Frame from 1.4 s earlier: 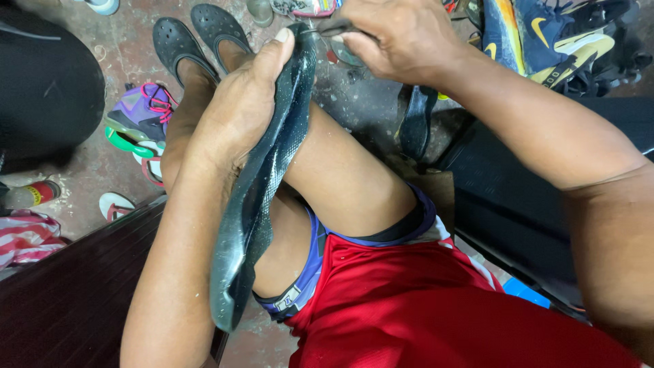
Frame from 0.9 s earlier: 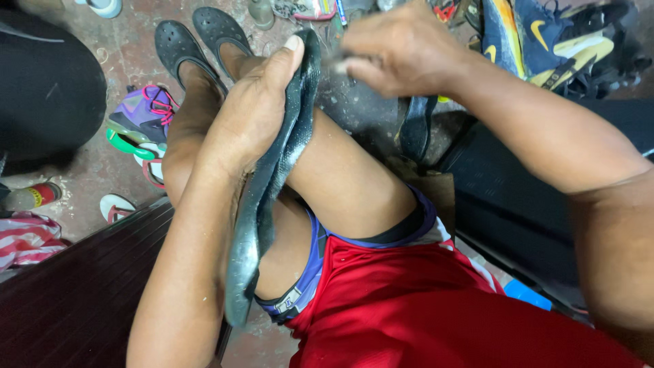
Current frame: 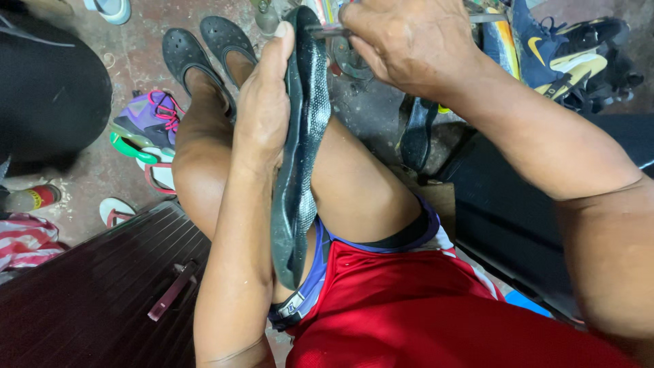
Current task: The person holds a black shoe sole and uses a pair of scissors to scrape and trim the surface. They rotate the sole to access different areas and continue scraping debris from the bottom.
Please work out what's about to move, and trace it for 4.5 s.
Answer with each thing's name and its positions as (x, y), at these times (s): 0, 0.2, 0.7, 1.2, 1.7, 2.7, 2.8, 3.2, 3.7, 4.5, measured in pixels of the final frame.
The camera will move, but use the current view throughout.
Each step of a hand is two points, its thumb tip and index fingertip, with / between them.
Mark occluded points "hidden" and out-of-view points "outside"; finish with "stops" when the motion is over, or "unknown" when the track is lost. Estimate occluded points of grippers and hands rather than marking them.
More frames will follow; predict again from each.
black shoe sole: (299, 146) (299, 150) (300, 143) (300, 141) (304, 139) (309, 140) (311, 141) (305, 126) (342, 122) (327, 127)
metal scissors: (393, 26) (398, 39) (397, 30) (371, 76) (371, 54) (377, 99) (378, 73) (380, 66) (401, 54) (412, 35)
left hand: (277, 27)/(322, 62) (279, 24)/(319, 52) (280, 23)/(322, 49) (273, 27)/(321, 33) (268, 42)/(320, 34) (282, 61)/(306, 28) (285, 62)/(309, 30) (242, 46)/(282, 13) (291, 64)/outside (262, 63)/(316, 48)
right hand: (364, 41)/(364, 30) (361, 48)/(361, 39) (358, 48)/(366, 39) (347, 76)/(361, 66) (353, 73)/(359, 63) (361, 100)/(363, 84) (357, 90)/(365, 76) (356, 88)/(365, 76) (352, 73)/(364, 40) (349, 58)/(364, 47)

